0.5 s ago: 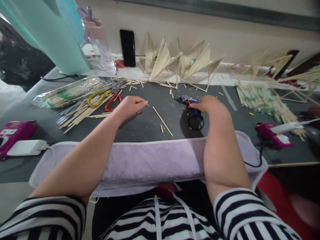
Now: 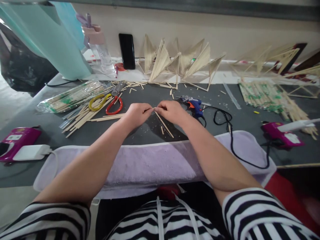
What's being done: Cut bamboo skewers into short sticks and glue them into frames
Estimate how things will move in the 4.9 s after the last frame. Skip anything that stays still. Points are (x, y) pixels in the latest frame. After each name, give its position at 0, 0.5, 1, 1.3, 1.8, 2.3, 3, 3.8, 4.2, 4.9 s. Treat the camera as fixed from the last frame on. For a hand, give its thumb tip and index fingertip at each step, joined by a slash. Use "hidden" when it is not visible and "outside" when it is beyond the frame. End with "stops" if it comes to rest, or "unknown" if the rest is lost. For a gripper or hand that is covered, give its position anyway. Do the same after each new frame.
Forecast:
short bamboo stick: (145, 114) (142, 117) (139, 120) (138, 121) (139, 123) (138, 123) (141, 120) (143, 119) (141, 116) (140, 115)
left hand: (153, 110)/(152, 114) (153, 109)/(151, 115) (154, 109)/(153, 116) (155, 108)/(154, 115) (157, 109)/(154, 117) (156, 110)/(155, 117) (156, 113)/(155, 119) (155, 115)/(154, 121) (151, 111)/(151, 116) (150, 110)/(150, 115)
right hand: (154, 110)/(157, 112) (156, 107)/(153, 110) (157, 107)/(155, 111) (156, 108)/(154, 112) (157, 110)/(156, 113) (160, 106)/(161, 112) (158, 113)/(157, 117) (157, 111)/(156, 116) (184, 93)/(186, 98) (189, 107)/(194, 102)

